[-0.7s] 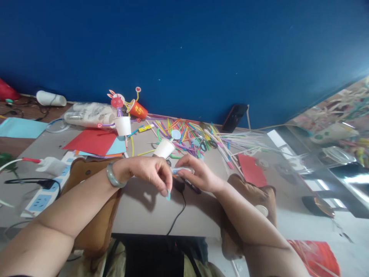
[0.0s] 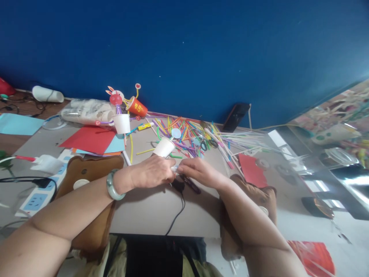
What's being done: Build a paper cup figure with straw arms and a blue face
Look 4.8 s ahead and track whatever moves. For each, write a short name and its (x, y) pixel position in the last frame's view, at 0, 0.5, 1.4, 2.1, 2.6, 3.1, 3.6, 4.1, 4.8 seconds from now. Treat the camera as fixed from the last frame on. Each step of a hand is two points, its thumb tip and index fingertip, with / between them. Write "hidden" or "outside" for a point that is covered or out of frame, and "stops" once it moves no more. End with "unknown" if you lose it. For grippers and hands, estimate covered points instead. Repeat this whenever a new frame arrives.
white glue tube: (176, 166) (192, 156) (199, 152) (195, 151) (192, 149) (192, 150) (189, 151) (190, 152) (192, 164)
left hand: (170, 179)/(166, 182) (178, 167)/(176, 166) (180, 156)/(177, 159) (171, 177)/(174, 184) (147, 181)/(150, 190) (151, 176)/(159, 176) (162, 175)/(162, 169) (176, 162)/(175, 164) (177, 156)/(174, 161)
right hand: (176, 166)/(183, 176) (192, 158)/(190, 154) (191, 159)/(195, 147) (185, 161)/(192, 148) (184, 156)/(190, 146) (182, 156)/(188, 146) (181, 158)/(187, 148) (180, 160)/(187, 149) (187, 168)/(189, 157)

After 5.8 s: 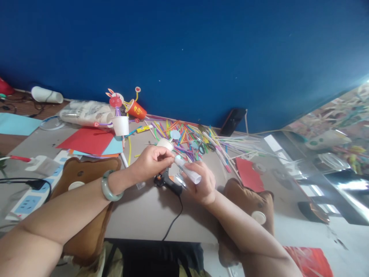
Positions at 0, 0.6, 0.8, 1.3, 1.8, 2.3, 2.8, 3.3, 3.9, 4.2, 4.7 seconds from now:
white glue tube: (188, 170) (190, 172) (189, 169) (191, 171) (187, 164) (187, 164) (185, 165) (186, 165) (189, 158) (194, 161) (194, 162)
left hand: (173, 160)/(172, 163) (172, 158)/(171, 163) (173, 160)/(173, 163) (169, 155)/(167, 161) (171, 156)/(169, 161) (173, 157)/(171, 162) (171, 157)/(168, 163) (169, 157)/(167, 162) (171, 155)/(170, 160) (168, 157)/(175, 155) (171, 164)/(179, 162)
right hand: (183, 173)/(183, 166) (184, 173)/(186, 166) (184, 172)/(185, 164) (185, 172)/(188, 164) (184, 167)/(184, 160) (182, 168)/(183, 160) (183, 168)/(184, 160) (184, 168)/(185, 161) (184, 160)/(185, 155) (187, 160)/(185, 161) (184, 158)/(185, 164)

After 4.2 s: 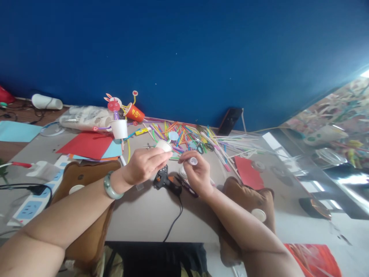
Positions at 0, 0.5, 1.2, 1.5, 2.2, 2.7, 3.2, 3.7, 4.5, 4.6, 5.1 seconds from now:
white glue tube: (192, 161) (191, 162) (192, 161) (190, 162) (188, 162) (192, 159) (184, 142) (171, 132) stops
left hand: (166, 158)/(173, 156) (168, 165)/(176, 163) (173, 161)/(171, 160) (172, 159)/(169, 161) (170, 162)/(167, 164) (157, 137)/(152, 134) (158, 135)/(154, 134) (161, 132)/(157, 133) (162, 134)/(160, 135) stops
right hand: (185, 160)/(183, 161) (181, 159)/(183, 165) (179, 157)/(182, 162) (177, 159)/(180, 163) (174, 160)/(176, 162) (176, 156)/(179, 160) (167, 138)/(171, 141) (156, 128)/(161, 132) (159, 131)/(160, 133) stops

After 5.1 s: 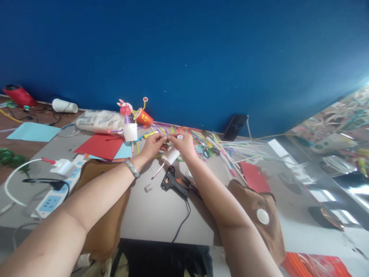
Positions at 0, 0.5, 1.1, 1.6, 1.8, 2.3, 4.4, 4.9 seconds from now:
white glue tube: (179, 137) (182, 139) (185, 139) (198, 134) (198, 135) (190, 151) (204, 142) (179, 138)
left hand: (170, 136)/(167, 140) (172, 137)/(168, 141) (171, 137)/(166, 141) (169, 139)/(163, 139) (166, 143)/(162, 135) (161, 133)/(156, 130) unknown
right hand: (168, 136)/(168, 137) (171, 139)/(171, 137) (174, 138)/(174, 136) (186, 133)/(185, 131) (186, 134)/(185, 132) (180, 155)/(179, 155) (202, 147)/(197, 140) (181, 134)/(178, 134)

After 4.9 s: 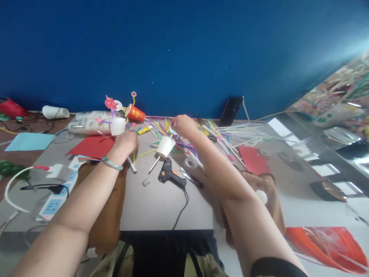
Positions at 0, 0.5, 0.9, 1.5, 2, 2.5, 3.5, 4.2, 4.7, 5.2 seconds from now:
white glue tube: (173, 130) (161, 130) (162, 130) (173, 119) (183, 133) (183, 132) (175, 132) (167, 136) stops
small light blue paper circle: hidden hidden hidden (159, 126) (166, 137) (166, 137) (163, 131) (160, 131) (162, 134) (162, 133)
left hand: (137, 140)/(136, 142) (144, 139)/(143, 142) (144, 139)/(144, 141) (157, 129)/(157, 124) (164, 136)/(162, 138) (167, 138)/(163, 141) (159, 131)/(160, 136) (157, 127)/(159, 134) (160, 129)/(158, 136) (161, 128)/(161, 136)
right hand: (174, 126)/(171, 127) (159, 124)/(157, 121) (158, 127)/(158, 124) (158, 123)/(164, 124) (162, 135)/(171, 133) (165, 134)/(172, 132) (169, 134)/(170, 128) (167, 140)/(162, 133) (166, 140)/(163, 135) (165, 141)/(162, 136)

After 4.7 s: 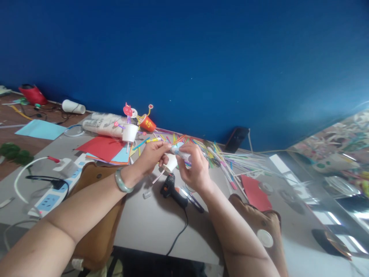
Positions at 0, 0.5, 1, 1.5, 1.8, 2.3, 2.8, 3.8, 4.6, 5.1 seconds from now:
white glue tube: (183, 155) (182, 155) (193, 152) (182, 155) (193, 152) (181, 156) (180, 158) (188, 148) stops
left hand: (174, 144)/(171, 150) (176, 144)/(173, 151) (175, 143)/(172, 150) (174, 144)/(172, 153) (173, 145)/(172, 153) (174, 144)/(171, 153) (173, 144)/(171, 152) (166, 142)/(167, 148) stops
right hand: (180, 157)/(179, 151) (178, 157)/(177, 152) (189, 152)/(192, 148) (178, 157)/(179, 153) (187, 153)/(190, 150) (178, 158)/(179, 153) (177, 161)/(177, 156) (194, 149)/(182, 143) (194, 149)/(189, 147) (191, 149)/(187, 146)

